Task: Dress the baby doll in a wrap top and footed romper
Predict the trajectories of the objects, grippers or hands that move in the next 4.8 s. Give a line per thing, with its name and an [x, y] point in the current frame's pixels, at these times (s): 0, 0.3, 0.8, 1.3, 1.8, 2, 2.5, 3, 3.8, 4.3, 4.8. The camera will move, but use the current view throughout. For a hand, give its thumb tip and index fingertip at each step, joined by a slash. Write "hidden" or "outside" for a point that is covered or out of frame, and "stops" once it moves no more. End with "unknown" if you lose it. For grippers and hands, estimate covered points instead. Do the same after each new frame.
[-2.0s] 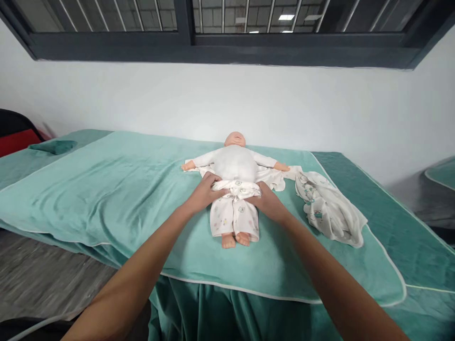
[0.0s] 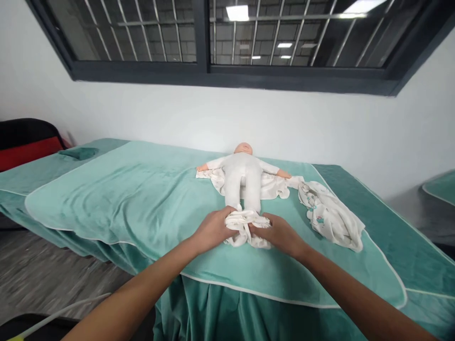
baby doll with white cloth body: [243, 170] [243, 170] [243, 170] [243, 170] [243, 170] [243, 170] [243, 170] [243, 170] [236, 157] [190, 153] hidden
white printed baby pants: [247, 227] [246, 251] [250, 217] [235, 244] [237, 236] [236, 231] [210, 202] [209, 194] [206, 198] stops
left hand: [238, 230]/[240, 216] [228, 255]/[238, 244] [233, 224]/[236, 212] [252, 195]/[242, 193] [255, 198]/[231, 197] [230, 184]/[210, 184] [217, 156]/[220, 156] [208, 187]/[206, 185] [237, 159]/[239, 165] [184, 150]/[187, 161] unknown
right hand: [250, 226]/[257, 228] [260, 240]/[260, 244] [247, 166]/[260, 182] [247, 218]/[262, 212] [246, 183]/[254, 174] [258, 185]/[267, 191] [220, 131]/[230, 151] [210, 162]/[215, 162] unknown

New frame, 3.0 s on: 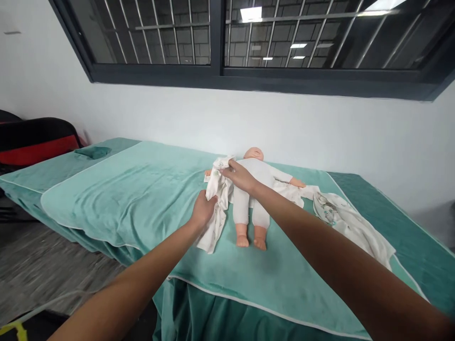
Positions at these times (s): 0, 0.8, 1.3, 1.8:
baby doll with white cloth body: [257, 178] [248, 165] [200, 158] hidden
left hand: [217, 195]/[214, 192] [248, 167]/[249, 172] [193, 154]/[195, 165] unknown

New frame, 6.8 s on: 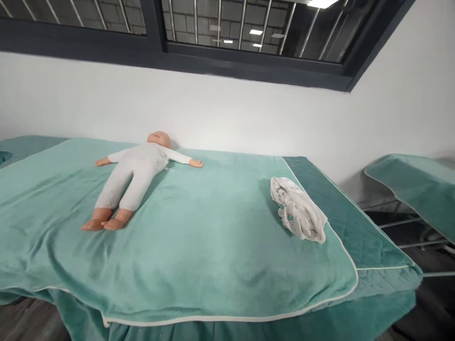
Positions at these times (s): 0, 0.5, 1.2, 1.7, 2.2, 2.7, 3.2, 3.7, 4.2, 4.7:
white wrap top with teal print: [301, 207] [301, 207] [315, 184] [321, 157] [242, 166] [212, 208] [219, 209] [213, 209] [219, 194] [222, 195]
white footed romper with teal print: [288, 218] [288, 218] [290, 214] [283, 209] [283, 209] [300, 239] [300, 236] [307, 234] stops

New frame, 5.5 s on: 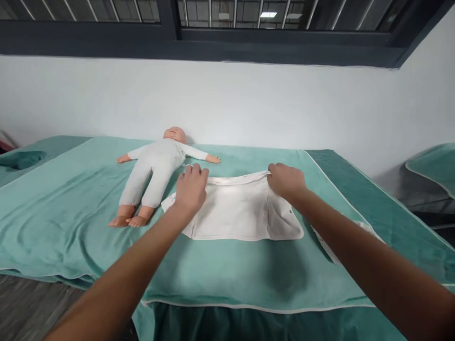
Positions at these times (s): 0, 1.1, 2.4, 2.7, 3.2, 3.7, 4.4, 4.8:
white wrap top with teal print: [238, 208] [236, 201] [237, 197] [237, 197] [242, 196] stops
left hand: [198, 183]/[208, 177] [224, 180]/[217, 166] [224, 177]/[219, 165] [225, 177]/[223, 174] [230, 180]/[232, 176] stops
right hand: [273, 175]/[270, 174] [246, 181]/[250, 167] [252, 172]/[260, 172] [251, 179]/[250, 175] [283, 169]/[283, 161] unknown

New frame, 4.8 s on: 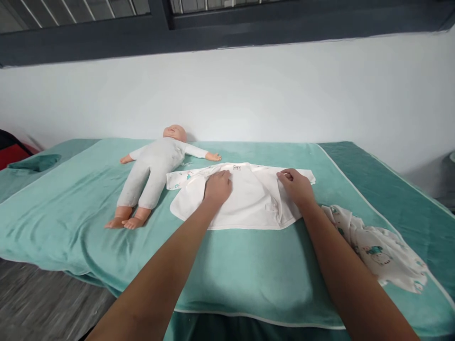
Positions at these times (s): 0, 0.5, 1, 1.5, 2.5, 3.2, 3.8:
left hand: [227, 179]/[231, 173] [226, 178]/[231, 175] [227, 178]/[232, 175] [227, 178]/[232, 175] [213, 177]/[213, 170] [213, 198]/[211, 186] [206, 227]/[202, 227]
right hand: [280, 173]/[280, 174] [282, 186]/[278, 181] [303, 177]/[298, 170] [251, 180]/[255, 170] [255, 178]/[255, 171] [256, 190]/[259, 179] [279, 222]/[282, 227]

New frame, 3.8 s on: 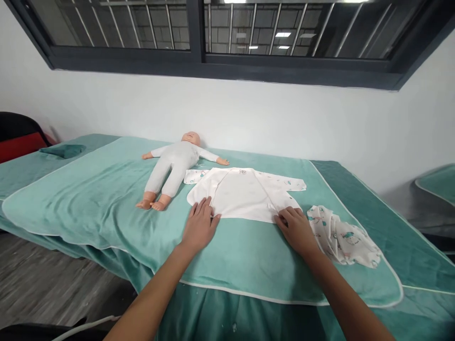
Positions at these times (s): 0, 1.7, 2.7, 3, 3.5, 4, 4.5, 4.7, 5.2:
baby doll with white cloth body: [178, 158] [182, 158] [248, 187] [248, 188] [251, 188] [257, 192] stops
white wrap top with teal print: [242, 195] [242, 195] [242, 195] [217, 198] [220, 209] stops
left hand: [218, 215]/[214, 215] [170, 146]/[176, 156] [237, 178]/[237, 182] [227, 179]/[232, 186] [219, 176]/[218, 175] [208, 174]/[209, 173] [216, 172]/[216, 174] [212, 169]/[214, 173] [212, 172]/[213, 172]
right hand: [277, 215]/[279, 220] [188, 134]/[190, 137] [252, 156]/[261, 150] [238, 159]/[236, 156] [218, 165]/[220, 163] [219, 172]/[227, 172] [220, 174]/[227, 175] [224, 167]/[225, 168] [275, 168]/[276, 173]

